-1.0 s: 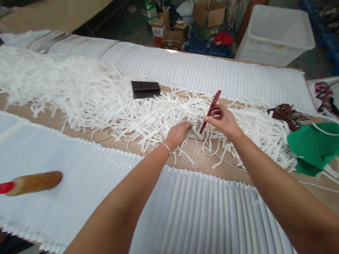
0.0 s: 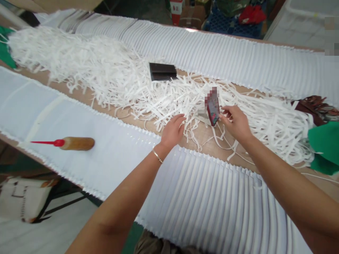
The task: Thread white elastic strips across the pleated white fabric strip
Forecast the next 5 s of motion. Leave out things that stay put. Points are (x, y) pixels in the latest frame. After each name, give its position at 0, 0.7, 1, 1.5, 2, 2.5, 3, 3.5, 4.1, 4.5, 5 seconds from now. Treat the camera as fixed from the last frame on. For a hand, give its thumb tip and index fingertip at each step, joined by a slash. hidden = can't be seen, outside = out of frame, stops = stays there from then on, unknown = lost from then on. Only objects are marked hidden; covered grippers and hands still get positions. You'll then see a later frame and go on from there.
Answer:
white elastic strip: hidden hidden (218, 222) outside outside (173, 250) (175, 206) (173, 194) (172, 191) stops
left hand: (182, 126)/(186, 120) (160, 232)/(165, 223) (194, 253)/(200, 234) outside outside outside (157, 240)/(158, 246) (160, 229)/(162, 235) (160, 228)/(160, 236) (159, 228)/(160, 235) (158, 230)/(158, 238)

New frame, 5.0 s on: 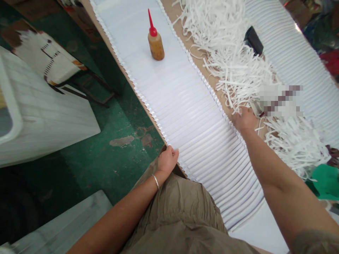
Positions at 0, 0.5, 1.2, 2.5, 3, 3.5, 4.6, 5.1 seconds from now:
white elastic strip: hidden (219, 156) (199, 149) (199, 130) (198, 130) (199, 128) hidden hidden
white elastic strip: hidden hidden hidden hidden hidden hidden (248, 116) (228, 165)
left hand: (177, 151)/(174, 155) (206, 162)/(213, 159) (175, 158)/(174, 160) (175, 147)/(174, 150) (174, 146)/(174, 150) (175, 146)/(173, 151) (182, 149)/(180, 155) (222, 166)/(225, 168)
right hand: (237, 114)/(239, 111) (226, 160)/(227, 164) (221, 143)/(222, 144) (222, 116)/(223, 116) (220, 116)/(221, 117) (227, 107)/(230, 107) (248, 121)/(246, 126) (232, 167)/(231, 172)

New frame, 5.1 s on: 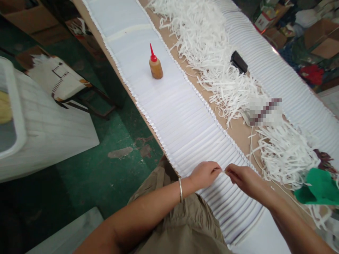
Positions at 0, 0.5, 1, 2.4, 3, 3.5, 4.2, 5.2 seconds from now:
white elastic strip: (223, 171) (198, 149) (193, 135) (193, 134) (195, 136) hidden hidden hidden
white elastic strip: hidden hidden hidden hidden hidden (203, 160) (193, 135) (192, 131)
left hand: (218, 172)/(221, 174) (173, 160)/(172, 164) (171, 151)/(171, 156) (172, 150)/(171, 155) (171, 151)/(170, 157) (201, 162)/(203, 163) (169, 149)/(169, 153) (171, 146)/(171, 150)
right hand: (227, 173)/(227, 178) (222, 140)/(227, 144) (215, 121)/(218, 123) (212, 121)/(213, 121) (225, 121)/(226, 121) (205, 160)/(205, 162) (213, 125)/(216, 127) (211, 118)/(212, 119)

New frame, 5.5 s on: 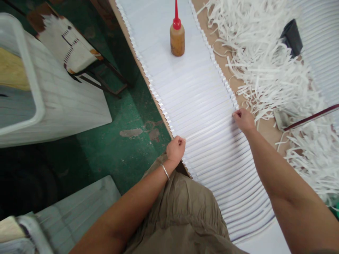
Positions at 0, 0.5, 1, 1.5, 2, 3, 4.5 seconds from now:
white elastic strip: hidden hidden hidden (256, 121) (206, 147) (208, 128) (207, 124)
left hand: (183, 140)/(183, 144) (183, 140)/(182, 145) (170, 148)/(167, 153) (181, 143)/(178, 148) (203, 150)/(205, 151) (178, 139)/(178, 142) (179, 138)/(178, 141)
right hand: (234, 115)/(235, 116) (233, 114)/(235, 115) (266, 125)/(265, 126) (255, 122)/(253, 123) (209, 151)/(206, 148) (234, 121)/(237, 123) (232, 111)/(233, 112)

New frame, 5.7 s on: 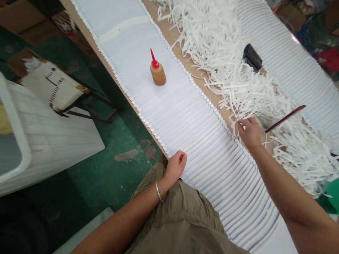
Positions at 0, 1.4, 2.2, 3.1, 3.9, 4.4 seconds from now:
white elastic strip: (235, 126) (198, 144) (198, 136) (196, 136) (196, 135) hidden
white elastic strip: hidden hidden hidden hidden (221, 103) (228, 136)
left hand: (186, 156)/(185, 160) (174, 158)/(174, 161) (174, 154)/(173, 158) (174, 153)/(173, 158) (173, 154)/(171, 159) (192, 158)/(194, 156)
right hand: (238, 124)/(237, 123) (219, 132)/(222, 133) unknown

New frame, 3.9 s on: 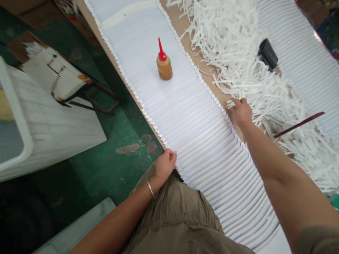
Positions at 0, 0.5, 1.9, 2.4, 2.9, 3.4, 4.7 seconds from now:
white elastic strip: (230, 104) (236, 140) (193, 182) (198, 149) (200, 132) stops
left hand: (175, 153)/(173, 158) (196, 161)/(198, 158) (191, 181)/(193, 184) (173, 160)/(171, 164) (177, 150)/(176, 155) (177, 150)/(175, 155) (173, 149)/(172, 154)
right hand: (234, 108)/(231, 102) (238, 141)/(237, 142) (203, 177)/(207, 180) (223, 139)/(226, 142) (224, 117)/(226, 118) (221, 117)/(222, 118) (221, 118)/(223, 118)

